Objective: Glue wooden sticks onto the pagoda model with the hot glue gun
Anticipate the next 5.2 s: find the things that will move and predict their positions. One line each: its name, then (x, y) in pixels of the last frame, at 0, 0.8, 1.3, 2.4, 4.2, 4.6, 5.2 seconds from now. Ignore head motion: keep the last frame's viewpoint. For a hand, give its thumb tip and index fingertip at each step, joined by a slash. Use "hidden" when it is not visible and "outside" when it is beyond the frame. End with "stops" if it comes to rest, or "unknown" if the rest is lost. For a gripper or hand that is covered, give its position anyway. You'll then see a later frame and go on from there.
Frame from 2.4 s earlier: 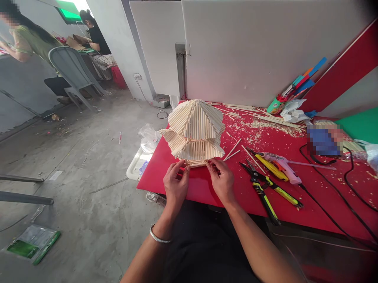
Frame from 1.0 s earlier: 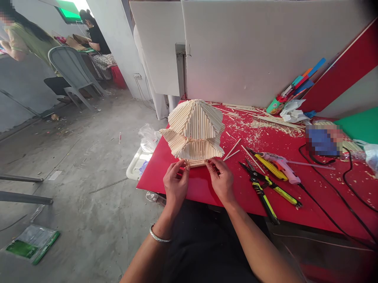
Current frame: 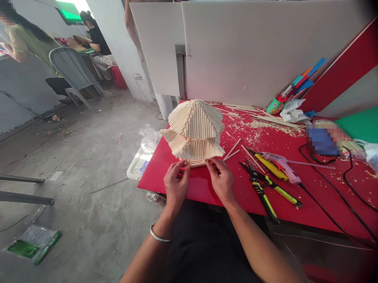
pink hot glue gun: (281, 164) (281, 164) (281, 164) (281, 164) hidden hidden (244, 167)
left hand: (189, 166)/(187, 161) (189, 166)/(188, 161) (188, 166)/(186, 161) (186, 164)/(183, 159) (184, 156)/(184, 160) (176, 153)/(177, 161) (174, 149)/(178, 151)

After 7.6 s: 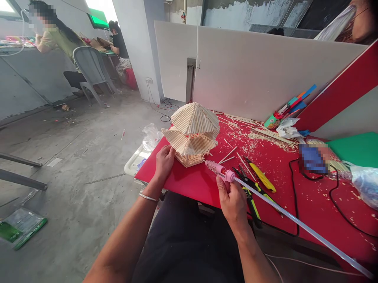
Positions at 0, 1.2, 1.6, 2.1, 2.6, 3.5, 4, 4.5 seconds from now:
pink hot glue gun: (222, 172) (222, 172) (228, 165) (225, 164) stops
right hand: (218, 180)/(221, 176) (218, 180)/(221, 175) (222, 173)/(227, 169) (220, 170)/(224, 166) (218, 171)/(223, 167) (218, 172)/(221, 169) stops

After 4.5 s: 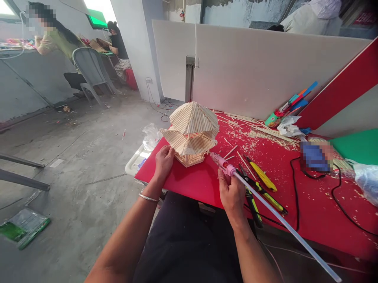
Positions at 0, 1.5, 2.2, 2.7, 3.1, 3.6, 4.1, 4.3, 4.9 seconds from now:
pink hot glue gun: (224, 166) (212, 172) (211, 173) (218, 172) (216, 172) (207, 175) (207, 176) (207, 176) (210, 173)
left hand: (173, 148)/(175, 154) (174, 148)/(177, 154) (176, 148)/(180, 153) (178, 149)/(181, 155) (178, 149)/(181, 156) (183, 152)/(185, 159) (185, 154)/(185, 163) stops
right hand: (219, 172)/(222, 170) (208, 179)/(211, 174) (208, 181)/(212, 176) (214, 179)/(218, 176) (212, 180)/(217, 175) (213, 182)/(212, 170) (215, 183)/(211, 171) (215, 184)/(212, 171) (215, 180)/(215, 169)

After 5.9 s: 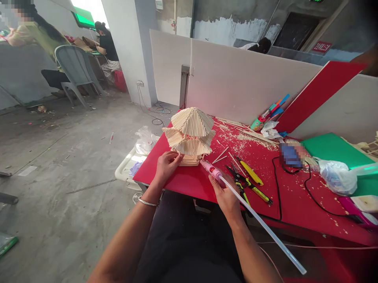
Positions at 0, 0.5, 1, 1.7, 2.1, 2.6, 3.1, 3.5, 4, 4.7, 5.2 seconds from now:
pink hot glue gun: (213, 172) (211, 172) (212, 172) (215, 169) (211, 174) (215, 176) (214, 174) (209, 178) (207, 178) (202, 171) (204, 172)
left hand: (182, 154)/(181, 163) (181, 154)/(178, 164) (181, 155)/(178, 164) (187, 159)/(184, 165) (188, 160)/(185, 166) (166, 154)/(171, 158) (167, 155)/(170, 151) (168, 158)/(171, 149) (165, 157)/(168, 151) (170, 158)/(177, 155) (170, 157)/(176, 154)
right hand: (212, 177)/(213, 170) (210, 177)/(211, 169) (213, 179)/(211, 173) (213, 173)/(214, 168) (212, 181)/(214, 172) (215, 182)/(216, 174) (214, 182)/(214, 174) (210, 186)/(211, 176) (206, 186)/(207, 176) (205, 178)/(204, 167) (208, 179)/(207, 167)

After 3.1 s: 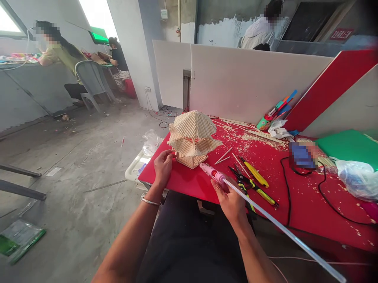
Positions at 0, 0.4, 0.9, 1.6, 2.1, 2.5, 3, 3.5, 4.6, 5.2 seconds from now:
pink hot glue gun: (215, 175) (210, 179) (207, 179) (202, 172) (205, 172) (207, 173) (209, 171) (205, 177) (206, 174) (207, 173)
left hand: (170, 156)/(173, 152) (171, 159)/(174, 151) (168, 158)/(171, 152) (173, 159)/(179, 156) (172, 158)/(178, 155) (179, 153)/(181, 151) (181, 152)/(185, 152) (181, 152)/(185, 153) (180, 152)/(185, 154) (173, 149)/(182, 151)
right hand: (214, 182)/(215, 175) (210, 187)/(212, 177) (206, 186)/(208, 177) (205, 179)/(205, 168) (208, 180)/(207, 168) (208, 180)/(208, 170) (208, 179)/(210, 168) (205, 184)/(205, 173) (204, 182)/(206, 179) (205, 181)/(207, 178)

